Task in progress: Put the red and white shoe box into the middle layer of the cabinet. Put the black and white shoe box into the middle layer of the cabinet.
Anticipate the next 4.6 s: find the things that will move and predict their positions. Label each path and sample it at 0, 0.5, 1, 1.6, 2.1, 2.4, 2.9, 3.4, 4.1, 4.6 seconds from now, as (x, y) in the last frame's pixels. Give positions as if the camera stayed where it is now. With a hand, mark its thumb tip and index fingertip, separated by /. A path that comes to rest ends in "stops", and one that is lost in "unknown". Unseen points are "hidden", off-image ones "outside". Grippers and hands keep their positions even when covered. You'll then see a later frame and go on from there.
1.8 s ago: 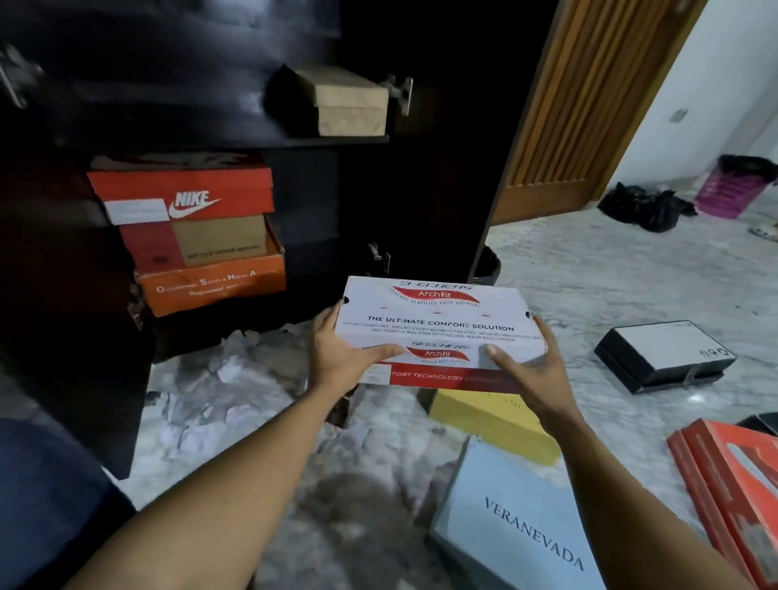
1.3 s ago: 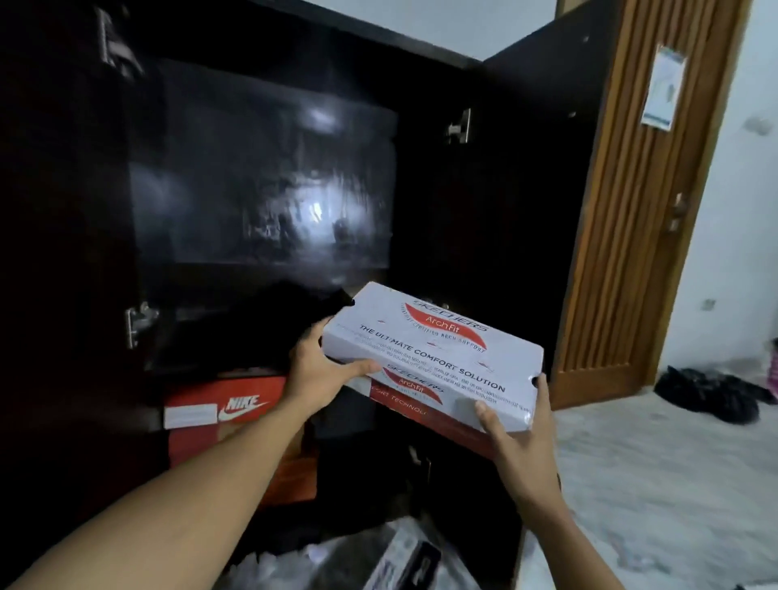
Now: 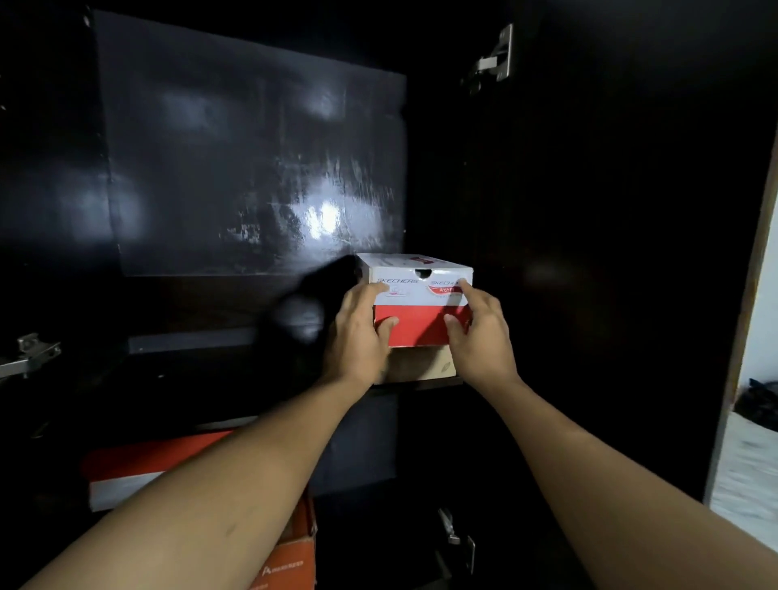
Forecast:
black and white Skechers GoWalk shoe box: outside outside outside outside outside outside outside outside (482, 252) (471, 210)
left hand: (392, 321)/(385, 287) (392, 319)/(394, 283) (394, 386)/(376, 330) outside outside outside outside outside (390, 246)/(320, 225) (433, 221)/(432, 226)
right hand: (450, 314)/(464, 278) (443, 323)/(457, 280) (458, 376)/(469, 331) outside outside outside outside outside (553, 320)/(630, 258) (499, 233)/(533, 197)

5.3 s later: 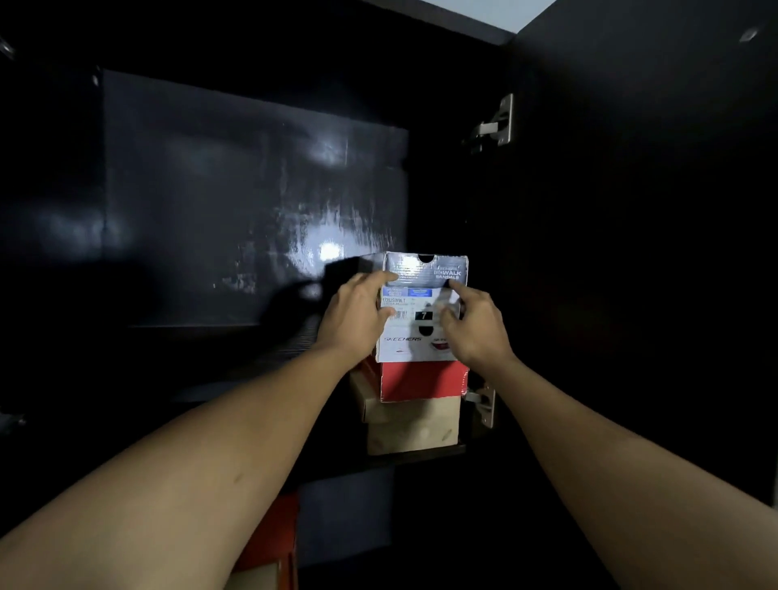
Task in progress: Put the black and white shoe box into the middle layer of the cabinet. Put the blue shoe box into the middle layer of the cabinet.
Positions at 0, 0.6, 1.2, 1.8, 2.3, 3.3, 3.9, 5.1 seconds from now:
light blue Veranevada shoe box: hidden hidden hidden hidden hidden hidden outside (191, 505)
left hand: (391, 312)/(394, 274) (400, 301)/(404, 270) (482, 514)/(444, 404) unknown
right hand: (444, 306)/(453, 279) (453, 299)/(450, 293) (653, 482)/(665, 417) unknown

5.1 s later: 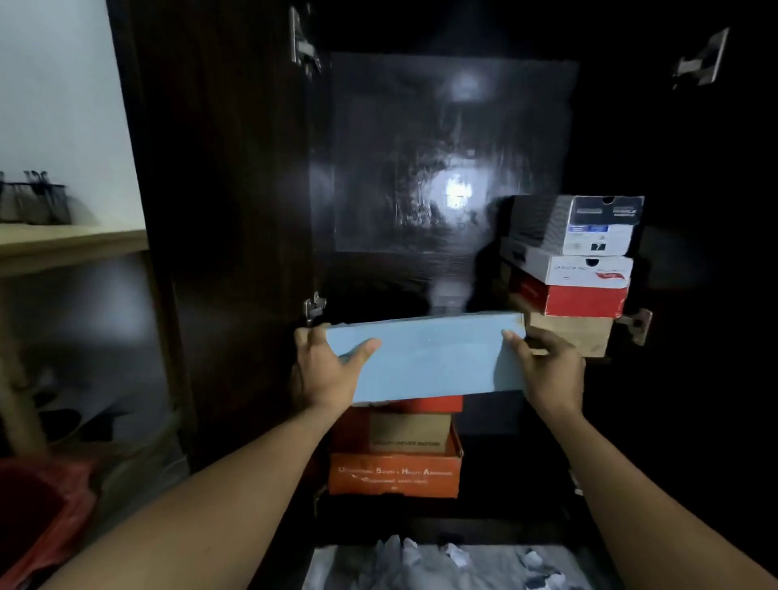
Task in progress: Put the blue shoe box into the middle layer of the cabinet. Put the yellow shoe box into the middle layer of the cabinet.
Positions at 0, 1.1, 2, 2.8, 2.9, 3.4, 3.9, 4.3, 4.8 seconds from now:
light blue Veranevada shoe box: (425, 358) (397, 315) (389, 301) (377, 319) stops
left hand: (377, 340)/(330, 327) (369, 334)/(337, 313) (374, 332)/(349, 307) (498, 526)/(472, 485) (577, 578)/(535, 514) outside outside outside outside
right hand: (508, 332)/(514, 336) (458, 327)/(467, 309) (432, 335)/(452, 299) (587, 536)/(621, 458) outside/(732, 507) unknown

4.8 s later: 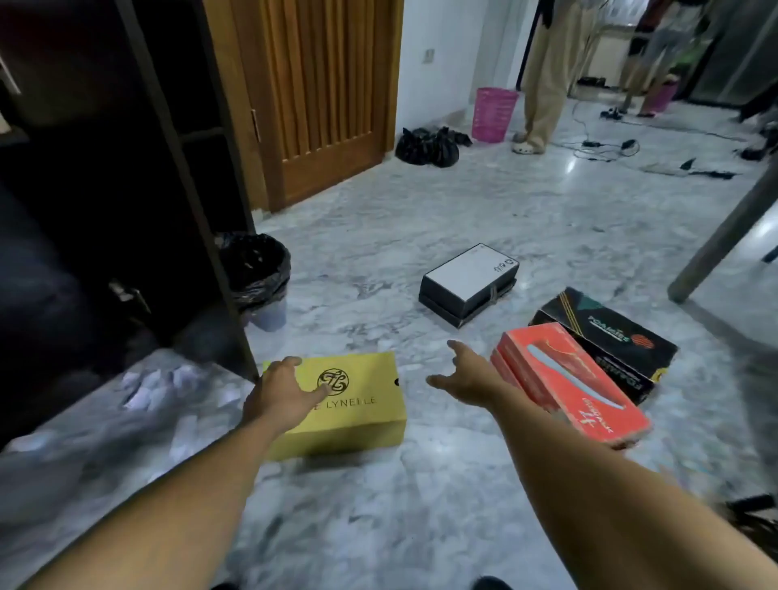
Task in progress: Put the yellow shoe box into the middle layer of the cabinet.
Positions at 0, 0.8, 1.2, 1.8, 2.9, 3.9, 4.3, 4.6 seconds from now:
yellow Lace Lynelle shoe box: (337, 405) (331, 397) (330, 395) (321, 409) hidden outside outside hidden
left hand: (333, 384)/(298, 360) (302, 441)/(261, 392) (304, 440)/(263, 391) (283, 456)/(231, 380) unknown
right hand: (426, 376)/(451, 338) (364, 432)/(392, 379) (367, 435)/(382, 383) (364, 449)/(393, 379) outside outside outside outside

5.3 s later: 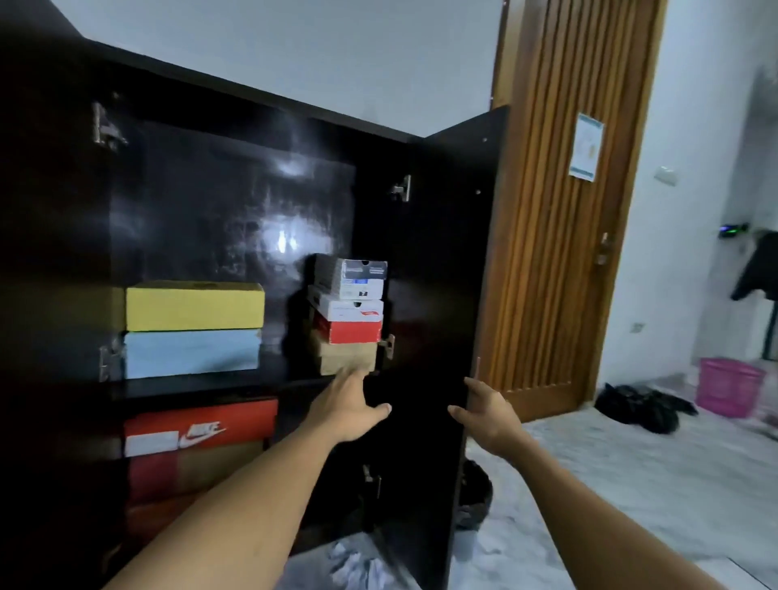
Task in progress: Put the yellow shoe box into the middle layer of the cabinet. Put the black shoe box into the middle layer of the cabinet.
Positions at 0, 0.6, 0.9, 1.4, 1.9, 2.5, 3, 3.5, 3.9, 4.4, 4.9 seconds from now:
left hand: (391, 402)/(368, 366) (633, 504)/(591, 446) (753, 579)/(706, 511) outside outside outside outside outside outside outside outside/(769, 527)
right hand: (450, 405)/(467, 376) (742, 519)/outside outside outside outside outside outside outside outside outside outside

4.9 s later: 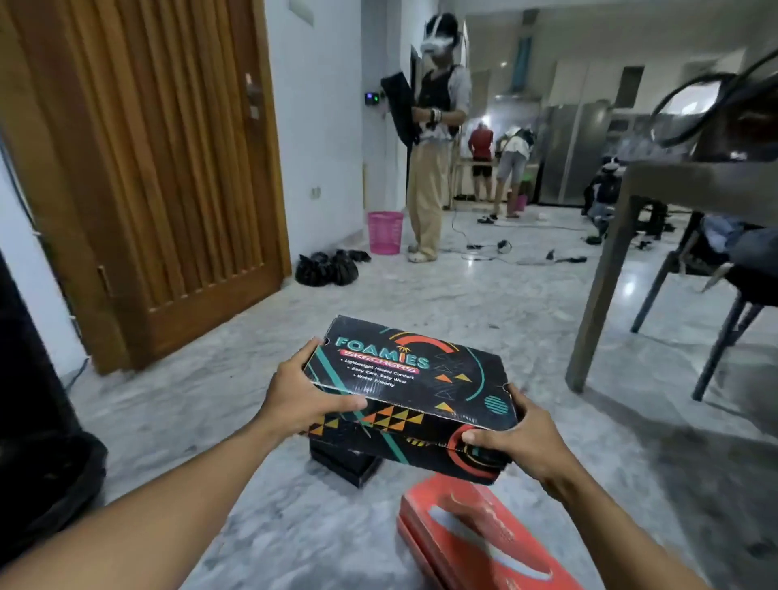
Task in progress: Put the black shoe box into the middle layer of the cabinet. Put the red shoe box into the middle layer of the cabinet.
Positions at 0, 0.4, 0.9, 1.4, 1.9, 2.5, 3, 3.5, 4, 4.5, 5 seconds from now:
black patterned Foamies shoe box: (411, 395) (145, 306) hidden hidden hidden hidden hidden hidden hidden hidden hidden
left hand: (367, 414)/(342, 353) (55, 367)/outside unknown
right hand: (468, 444)/(478, 392) (339, 389)/(370, 275) unknown

